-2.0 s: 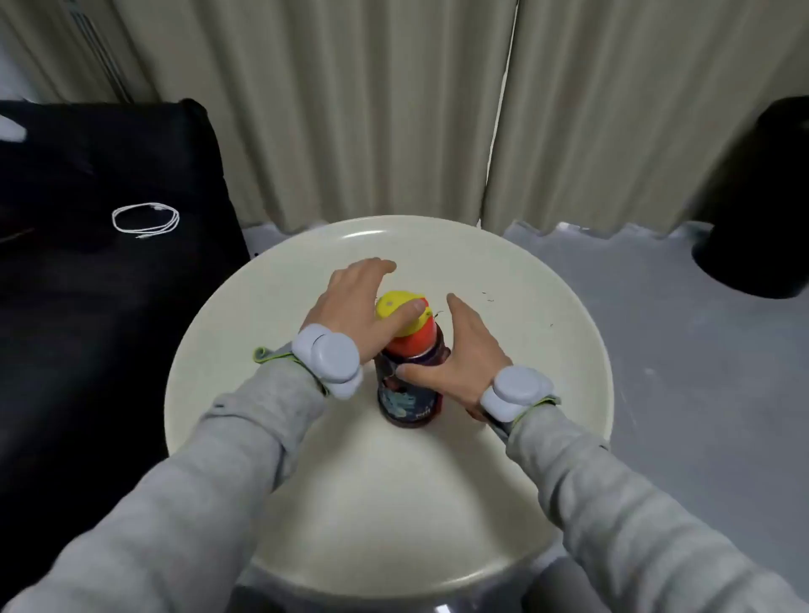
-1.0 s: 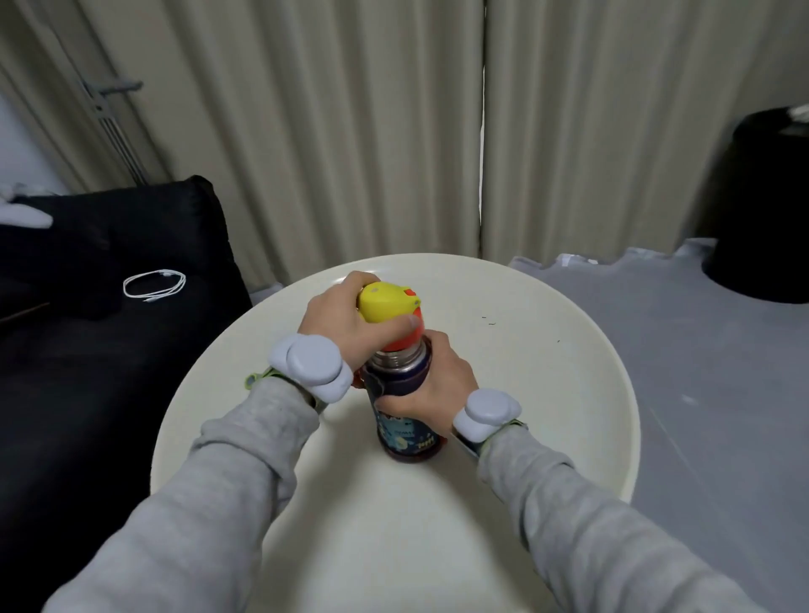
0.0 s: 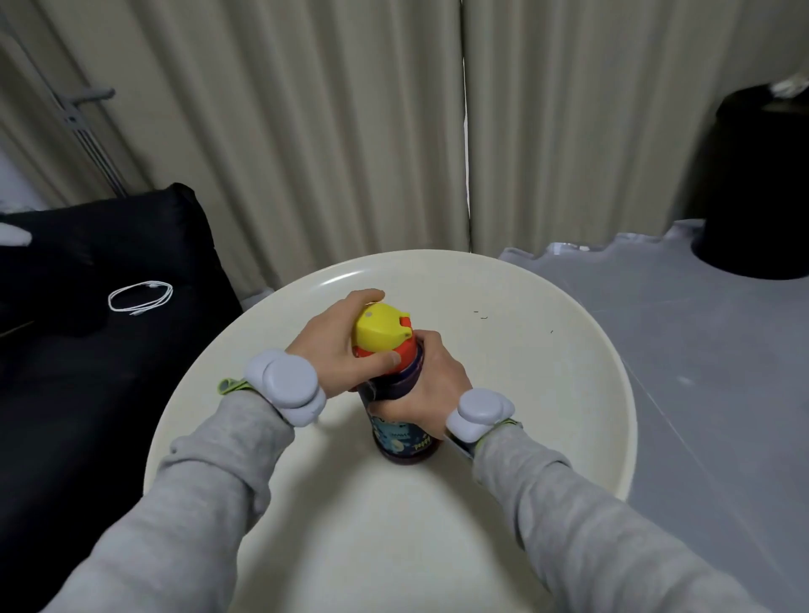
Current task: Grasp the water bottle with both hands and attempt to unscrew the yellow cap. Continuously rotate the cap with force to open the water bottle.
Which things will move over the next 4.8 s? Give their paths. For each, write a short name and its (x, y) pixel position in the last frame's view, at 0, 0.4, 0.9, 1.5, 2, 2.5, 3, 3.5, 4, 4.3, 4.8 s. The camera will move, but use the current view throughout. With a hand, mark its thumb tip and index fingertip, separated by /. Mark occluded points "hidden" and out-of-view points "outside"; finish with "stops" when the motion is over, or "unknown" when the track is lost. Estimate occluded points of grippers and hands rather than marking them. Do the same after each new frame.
left hand: (399, 355)/(387, 294) (417, 333)/(383, 308) (389, 329)/(385, 277) (409, 315)/(407, 302) (427, 330)/(375, 332) (415, 335)/(397, 315) (393, 360)/(412, 295) (398, 354)/(392, 296) (426, 307)/(370, 326) (431, 331)/(368, 322) (398, 346)/(399, 299)
right hand: (365, 405)/(400, 342) (366, 405)/(398, 341) (366, 407)/(400, 340) (366, 408)/(400, 339) (370, 409)/(377, 357) (369, 408)/(396, 346) (368, 408)/(401, 341) (367, 409)/(403, 340) (366, 406)/(394, 342) (368, 408)/(398, 337) (367, 408)/(403, 340)

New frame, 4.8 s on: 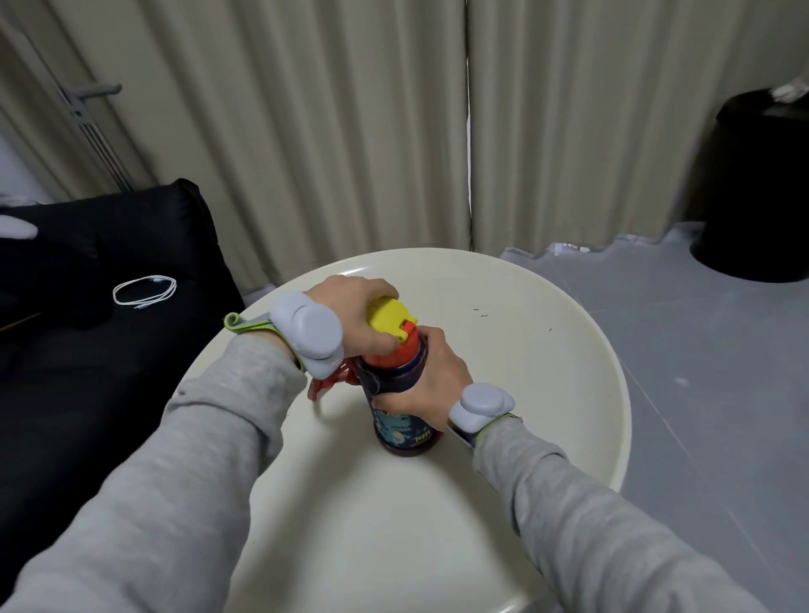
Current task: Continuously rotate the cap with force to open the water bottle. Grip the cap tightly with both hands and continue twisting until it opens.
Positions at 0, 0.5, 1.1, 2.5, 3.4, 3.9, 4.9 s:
left hand: (400, 339)/(401, 294) (415, 304)/(372, 297) (412, 326)/(389, 303) (415, 303)/(392, 297) (421, 314)/(390, 283) (401, 340)/(419, 341) (405, 354)/(406, 287)

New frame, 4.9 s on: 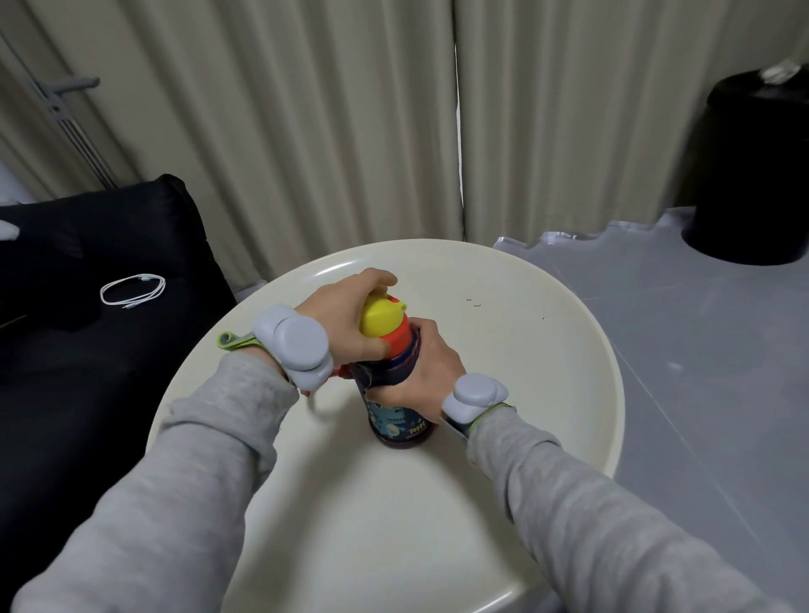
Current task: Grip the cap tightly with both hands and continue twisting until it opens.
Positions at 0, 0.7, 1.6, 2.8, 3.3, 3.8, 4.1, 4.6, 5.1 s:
yellow and orange bottle cap: (384, 325) (384, 323) (389, 324) (401, 321) (392, 323) (391, 316) (387, 316) (382, 323) (385, 323)
left hand: (397, 346)/(396, 278) (412, 297)/(375, 280) (411, 319)/(406, 292) (429, 292)/(409, 315) (428, 322)/(406, 329) (407, 316)/(394, 286) (411, 321)/(406, 298) (400, 335)/(408, 311) (410, 316)/(407, 289)
right hand: (363, 392)/(395, 327) (361, 393)/(394, 327) (365, 392)/(387, 331) (373, 371)/(390, 342) (370, 391)/(382, 349) (371, 376)/(392, 334) (365, 390)/(387, 331) (368, 395)/(392, 324) (370, 397)/(400, 326)

